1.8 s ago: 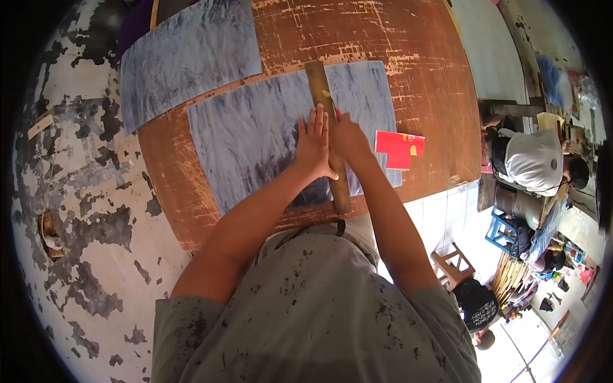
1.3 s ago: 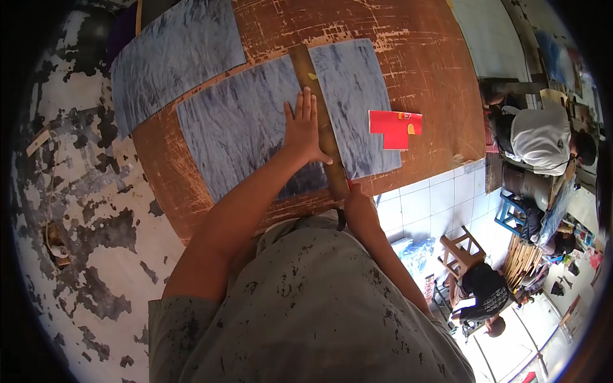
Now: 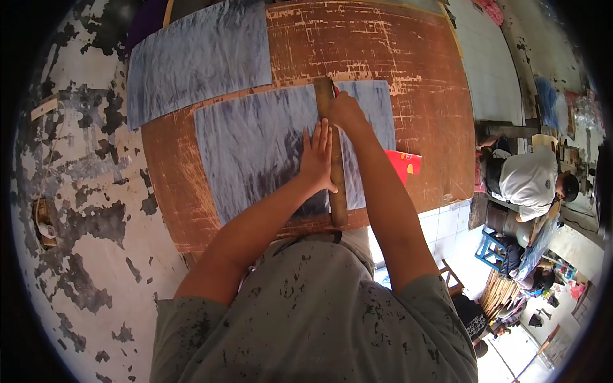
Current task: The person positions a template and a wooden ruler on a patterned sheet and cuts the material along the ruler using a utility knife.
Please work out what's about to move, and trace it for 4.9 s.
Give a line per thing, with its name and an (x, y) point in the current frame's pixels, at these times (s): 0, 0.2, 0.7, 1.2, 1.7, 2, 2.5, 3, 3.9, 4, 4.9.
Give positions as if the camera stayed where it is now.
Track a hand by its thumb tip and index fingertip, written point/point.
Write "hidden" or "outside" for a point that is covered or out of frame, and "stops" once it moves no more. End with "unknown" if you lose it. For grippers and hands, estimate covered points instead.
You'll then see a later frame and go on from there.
red utility knife: (336, 90) (340, 110) (350, 197) (355, 226) (342, 93) (337, 92) (343, 144) (352, 214) (341, 92) (338, 90) (347, 172)
right hand: (330, 106)/(338, 104) (332, 127)/(342, 125) (346, 212)/(352, 208) (358, 234)/(360, 232) (336, 109)/(341, 111) (328, 112)/(338, 101) (334, 162)/(346, 154) (350, 223)/(354, 222) (333, 109)/(343, 103) (331, 108)/(341, 100) (342, 186)/(350, 182)

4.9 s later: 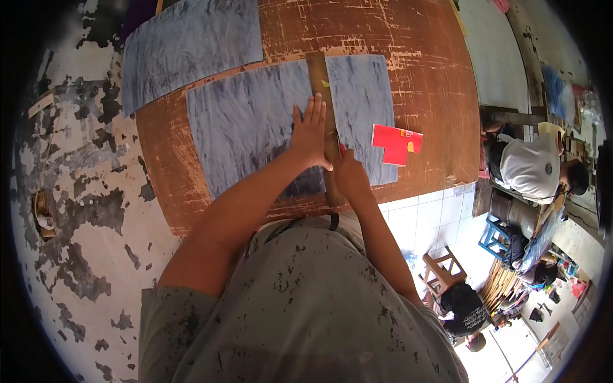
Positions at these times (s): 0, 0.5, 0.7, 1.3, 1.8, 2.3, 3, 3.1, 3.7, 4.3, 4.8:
red utility knife: (342, 148) (348, 195) (348, 207) (360, 185) (331, 69) (329, 66) (340, 132) (341, 145) (348, 206) (347, 112) (331, 67)
right hand: (336, 163)/(346, 159) (344, 203)/(349, 201) (347, 216)/(351, 217) (365, 194)/(368, 194) (326, 75)/(335, 81) (321, 86)/(331, 81) (331, 152)/(339, 142) (334, 165)/(341, 155) (346, 214)/(350, 214) (345, 123)/(350, 125) (318, 92)/(328, 82)

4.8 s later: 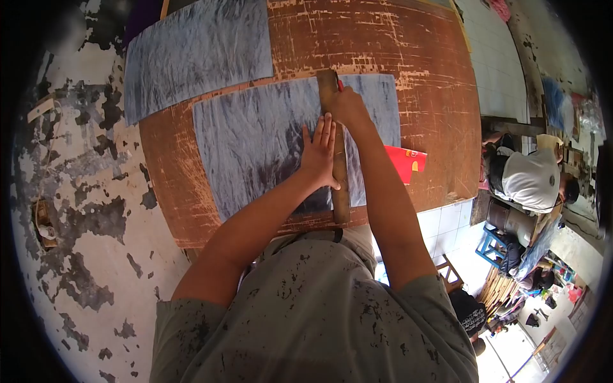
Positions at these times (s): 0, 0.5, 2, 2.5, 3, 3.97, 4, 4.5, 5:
red utility knife: (341, 85) (345, 123) (359, 121) (341, 84) (346, 115) (353, 210) (354, 212) (360, 223) (366, 168)
right hand: (328, 111)/(337, 101) (336, 143)/(341, 139) (355, 128)/(361, 132) (333, 99)/(337, 100) (339, 133)/(343, 131) (348, 220)/(352, 217) (346, 224)/(351, 220) (363, 236)/(364, 237) (362, 176)/(367, 179)

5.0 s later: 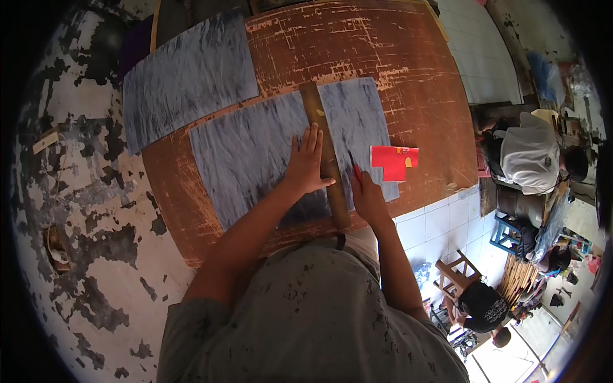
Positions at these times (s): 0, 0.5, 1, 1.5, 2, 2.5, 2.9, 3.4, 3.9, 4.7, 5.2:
red utility knife: (357, 170) (324, 96) (321, 96) (330, 121) (336, 112) (323, 95) (330, 117) (337, 150) (335, 118) (329, 116) (335, 132)
right hand: (354, 178)/(359, 181) (319, 111)/(325, 111) (318, 114)/(324, 110) (327, 145)/(331, 138) (332, 126)/(339, 128) (319, 116)/(324, 111) (329, 137)/(332, 134) (334, 168)/(336, 164) (331, 128)/(339, 132) (328, 137)/(330, 134) (330, 155)/(334, 150)

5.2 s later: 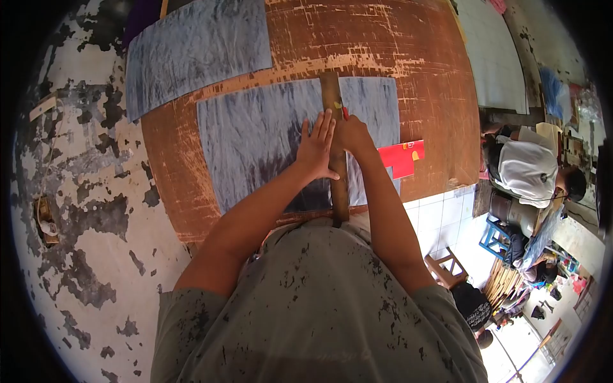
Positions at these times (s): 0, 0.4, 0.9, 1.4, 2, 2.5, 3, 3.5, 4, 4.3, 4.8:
red utility knife: (346, 113) (348, 135) (351, 162) (352, 204) (351, 223) (390, 201) (403, 178) (380, 153) (338, 84) (332, 72) (330, 79)
wooden ruler: (337, 142) (338, 148) (337, 148) (338, 149) (338, 150) (338, 150) (336, 143) (334, 135) (335, 133) stops
right hand: (338, 135)/(342, 131) (339, 155)/(344, 151) (342, 178)/(345, 174) (343, 214)/(349, 208) (347, 232)/(349, 234) (381, 203)/(382, 206) (395, 181)/(391, 182) (377, 159)/(376, 157) (330, 96)/(340, 96) (322, 85)/(336, 82) (322, 94)/(333, 87)

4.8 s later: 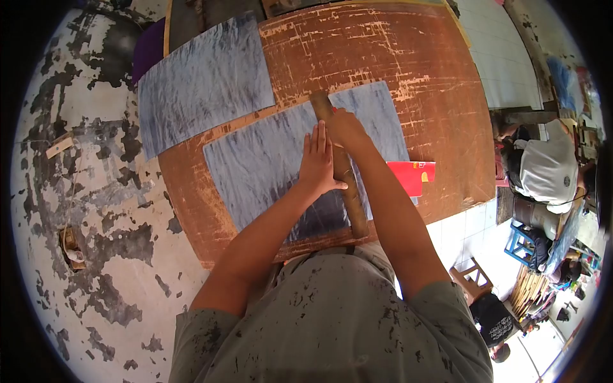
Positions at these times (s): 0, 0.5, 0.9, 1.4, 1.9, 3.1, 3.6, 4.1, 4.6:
red utility knife: (333, 110) (345, 138) (352, 159) (362, 196) (370, 229) (333, 100) (337, 114) (357, 172) (367, 209)
right hand: (327, 127)/(338, 118) (342, 163)/(349, 151) (348, 181)/(350, 170) (357, 204)/(365, 204) (369, 235)/(372, 233) (327, 117)/(335, 115) (336, 140)/(340, 133) (344, 189)/(353, 180) (363, 217)/(369, 216)

